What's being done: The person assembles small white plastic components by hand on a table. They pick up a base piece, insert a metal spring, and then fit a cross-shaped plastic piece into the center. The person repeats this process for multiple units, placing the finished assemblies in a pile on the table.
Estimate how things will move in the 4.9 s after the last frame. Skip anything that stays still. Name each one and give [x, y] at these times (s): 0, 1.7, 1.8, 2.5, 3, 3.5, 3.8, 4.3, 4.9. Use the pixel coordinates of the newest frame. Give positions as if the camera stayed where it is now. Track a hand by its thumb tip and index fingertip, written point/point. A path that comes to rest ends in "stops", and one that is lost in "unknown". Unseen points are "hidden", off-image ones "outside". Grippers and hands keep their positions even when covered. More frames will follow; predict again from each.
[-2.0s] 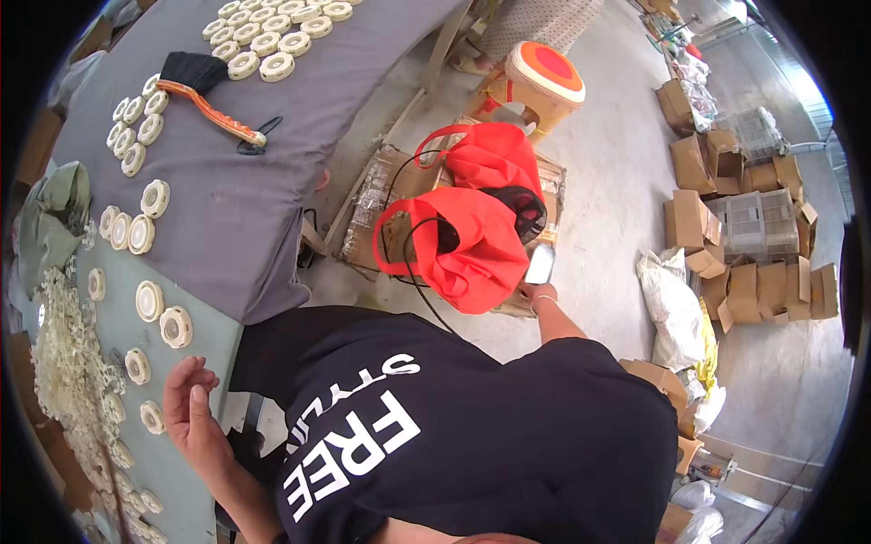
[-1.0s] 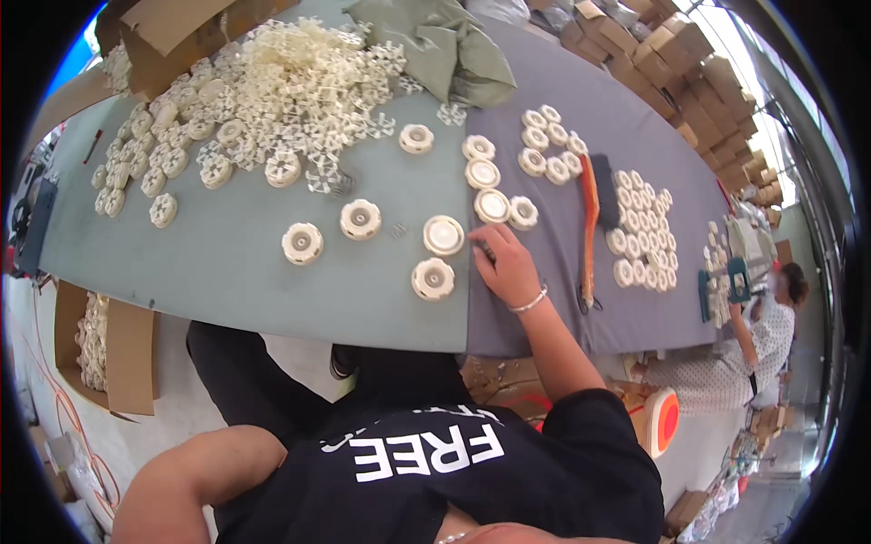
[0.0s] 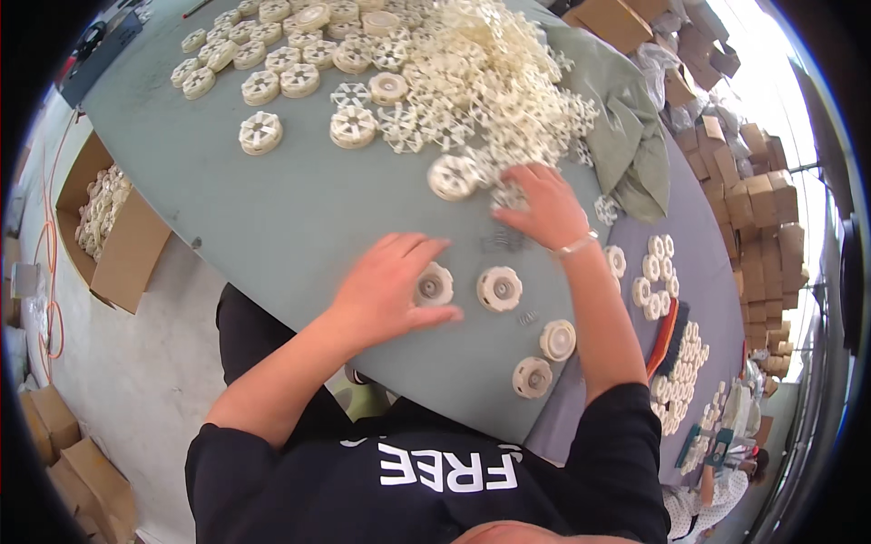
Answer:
round white plastic base: [433, 286] [434, 286] [434, 286] [434, 286] [434, 286] [434, 286] [434, 286] [434, 286] [404, 286]
assembled white plastic wheel: [453, 177] [453, 177] [453, 177] [453, 177] [505, 188] [364, 277] [340, 297] [289, 153] [270, 120]
white spoked plastic insert: hidden [377, 124] [377, 124] [395, 154] [412, 181] stops
metal coil spring: hidden hidden hidden hidden hidden hidden hidden [540, 221] [473, 210]
left hand: [440, 300]/[442, 238] [273, 124]/[255, 87] [271, 127]/[244, 91] [390, 169]/[399, 134] unknown
right hand: [499, 215]/[507, 180] [396, 106]/[421, 86] [382, 77]/[416, 53] [522, 176]/[509, 170] [504, 208]/[512, 171] [389, 250]/[388, 217] [473, 165]/[468, 156] [547, 221]/[546, 203] [490, 222]/[491, 212]

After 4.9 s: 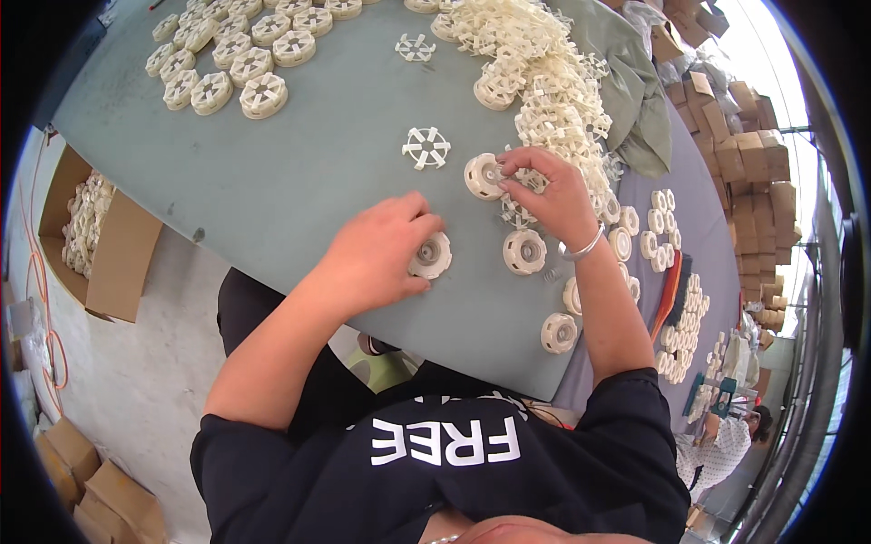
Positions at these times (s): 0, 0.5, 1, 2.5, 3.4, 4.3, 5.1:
round white plastic base: [430, 254] [413, 251] [397, 296] [300, 139] stops
round white plastic base: [524, 252] [524, 252] [524, 252] [483, 286] [464, 293] [461, 292] [458, 289]
white spoked plastic insert: [426, 147] [426, 147] [461, 283] [302, 137] stops
white spoked plastic insert: hidden hidden hidden [520, 206] [521, 218] [515, 224] [504, 254]
left hand: [416, 283]/[435, 232] [399, 279]/[428, 221] [400, 329]/[406, 249] [482, 316]/[485, 253] [453, 321]/[467, 256] [436, 320]/[462, 261] [430, 316]/[460, 259]
right hand: [507, 183]/[507, 173] [431, 153]/[437, 119] [462, 298]/[470, 257] [512, 223]/[525, 184] [517, 245]/[531, 202] [524, 247]/[524, 199] [510, 274]/[501, 229]

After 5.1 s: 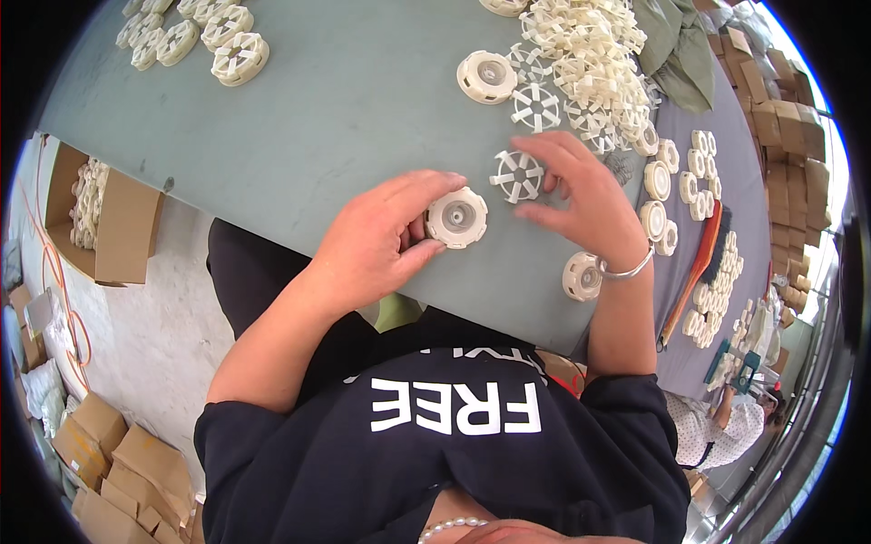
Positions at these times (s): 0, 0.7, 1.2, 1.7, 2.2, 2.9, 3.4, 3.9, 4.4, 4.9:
round white plastic base: [457, 216] [456, 217] [294, 26] outside stops
round white plastic base: [486, 76] [486, 76] [486, 76] [456, 194] [451, 201] [448, 202] [315, 8] [290, 8] stops
round white plastic base: [584, 276] [584, 276] [584, 276] [584, 276] [584, 276] [584, 276] [584, 276] [538, 244] [480, 206] [477, 224]
round white plastic base: [607, 235] [607, 235] [607, 235] [607, 235] [607, 235] [607, 235] [607, 235] [602, 214] [560, 213] [560, 213]
white spoked plastic insert: [517, 175] [457, 217] [294, 22] outside stops
white spoked plastic insert: [535, 107] [535, 107] [538, 115] [540, 141] [495, 176] [448, 202] [316, 5] [290, 3] stops
white spoked plastic insert: hidden hidden hidden hidden hidden hidden hidden hidden [609, 117] [622, 225]
metal coil spring: [490, 71] [490, 71] [490, 71] [458, 193] [452, 201] hidden hidden hidden hidden hidden
left hand: [430, 250]/[463, 181] [447, 242]/[456, 173] [429, 120]/[412, 40] [450, 231]/[473, 162] [449, 232]/[456, 166] [440, 222]/[442, 155] [446, 206]/[441, 131] [515, 268]/[531, 217] [465, 236]/[482, 175] [463, 257]/[488, 197]
right hand: [528, 202]/[516, 147] [471, 253]/[461, 192] [535, 141]/[555, 95] [537, 170]/[540, 123] [511, 210]/[494, 149] [469, 233]/[451, 181] [634, 200]/[647, 183] [576, 226]/[599, 203] [591, 111]/[597, 100] [601, 240]/[620, 200]

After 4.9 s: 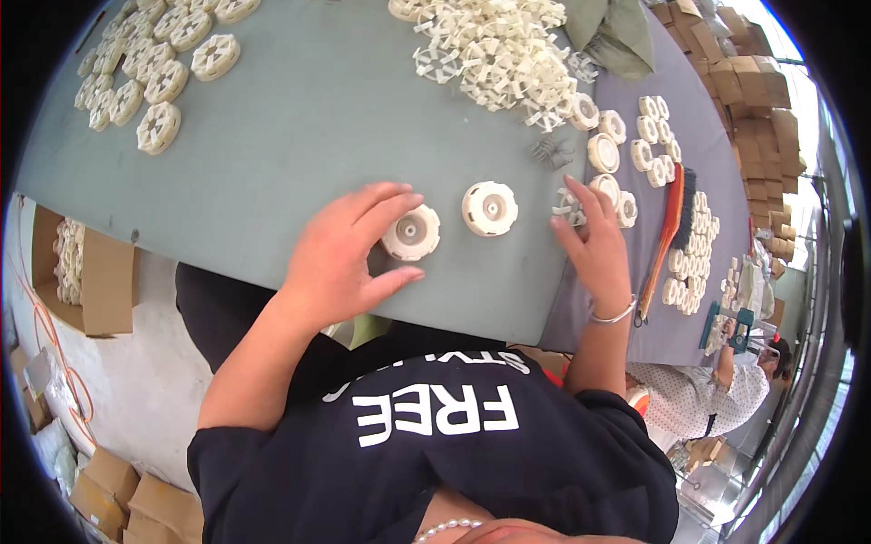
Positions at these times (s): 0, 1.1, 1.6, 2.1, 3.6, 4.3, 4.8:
round white plastic base: [410, 230] [417, 229] [414, 231] [284, 118] [259, 93] stops
round white plastic base: [606, 189] [606, 189] [606, 189] [606, 189] [606, 189] [590, 213] [504, 287]
white spoked plastic insert: [570, 207] [573, 192] [414, 231] [284, 115] [259, 90] stops
metal coil spring: hidden hidden hidden hidden hidden [452, 267] [493, 284]
left hand: [407, 265]/[419, 202] [415, 241]/[421, 197] [400, 250]/[403, 191] [372, 183]/[352, 113] [381, 161]/[387, 128] [444, 286]/[460, 262] [481, 297]/[500, 272]
right hand: [554, 226]/[568, 182] [570, 218]/[583, 176] [429, 261]/[421, 207] [583, 136]/[600, 119] [421, 232]/[416, 187] [577, 236]/[592, 192] [489, 319]/[508, 255]

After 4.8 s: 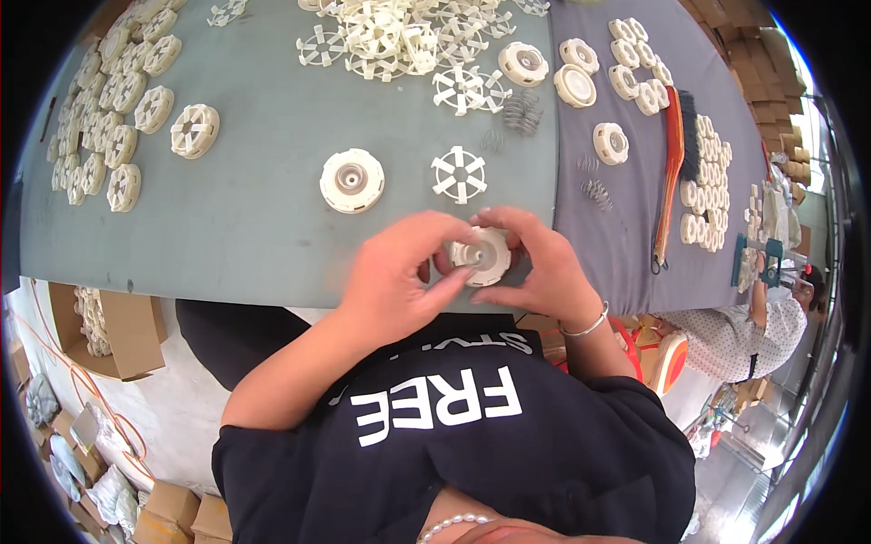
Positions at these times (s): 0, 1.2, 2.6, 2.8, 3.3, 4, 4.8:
round white plastic base: [351, 180] [351, 180] [357, 186] [355, 185] [356, 181] [207, 104] [207, 104]
round white plastic base: [480, 256] [451, 238] [448, 249] stops
round white plastic base: [523, 63] [523, 63] [523, 63] [523, 63] [523, 63] [371, 175] [369, 173]
white spoked plastic insert: [459, 174] [482, 177] [449, 248] stops
white spoked plastic insert: [460, 88] [460, 88] [426, 140] [364, 182] [357, 179] [206, 101] [206, 101]
white spoked plastic insert: [489, 92] [489, 92] [455, 137] [452, 138] [445, 142] [445, 142] [432, 122]
metal coil spring: [467, 254] [450, 238] hidden hidden hidden hidden hidden
left hand: [458, 271]/[470, 241] [451, 263]/[449, 221] [377, 226]/[347, 154] [362, 207]/[342, 150] [350, 205]/[330, 137] [381, 212]/[357, 133] [390, 207]/[360, 138]
right hand: [478, 291]/[482, 219] [496, 199]/[488, 156] [458, 167]/[428, 116] [403, 198]/[364, 155] [419, 152]/[403, 109] [429, 181]/[397, 122] [459, 146]/[440, 100]

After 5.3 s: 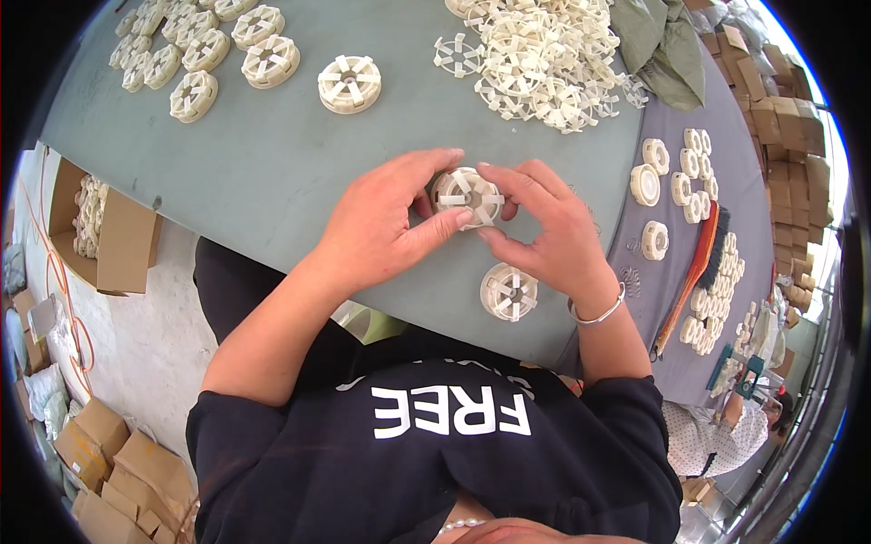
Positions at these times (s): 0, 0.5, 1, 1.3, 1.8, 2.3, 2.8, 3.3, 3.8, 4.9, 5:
round white plastic base: [465, 199] [440, 168] [353, 108] stops
round white plastic base: [656, 156] [656, 156] [609, 151] [466, 202] [453, 208] [450, 208] [447, 209] [451, 206] [453, 213] stops
white spoked plastic insert: [471, 197] [442, 167] [353, 105] stops
white spoked plastic insert: hidden hidden hidden hidden hidden hidden [498, 139] [505, 148] [510, 140] [472, 215] [468, 216]
metal coil spring: hidden hidden hidden hidden hidden [505, 190] [457, 210] [455, 204] [456, 213] hidden hidden
tangled bunch of metal springs: hidden hidden [551, 228] [551, 228] [551, 228] [479, 193] [397, 175] hidden hidden hidden hidden
left hand: [458, 220]/[459, 156] [430, 194]/[434, 129] [442, 202]/[449, 143] [467, 233]/[477, 158] [463, 239]/[469, 175] [492, 217]/[509, 158] [393, 136]/[421, 155] [442, 241]/[445, 180] [438, 244]/[444, 185] [444, 249]/[444, 185] [443, 251]/[443, 186]
right hand: [487, 232]/[483, 172] [548, 180]/[560, 133] [590, 169]/[602, 137] [538, 151]/[548, 115] [571, 212]/[586, 191] [509, 215]/[513, 182] [469, 229]/[470, 199] [523, 167]/[523, 160] [538, 165]/[543, 135] [500, 236]/[495, 179] [492, 244]/[484, 188]

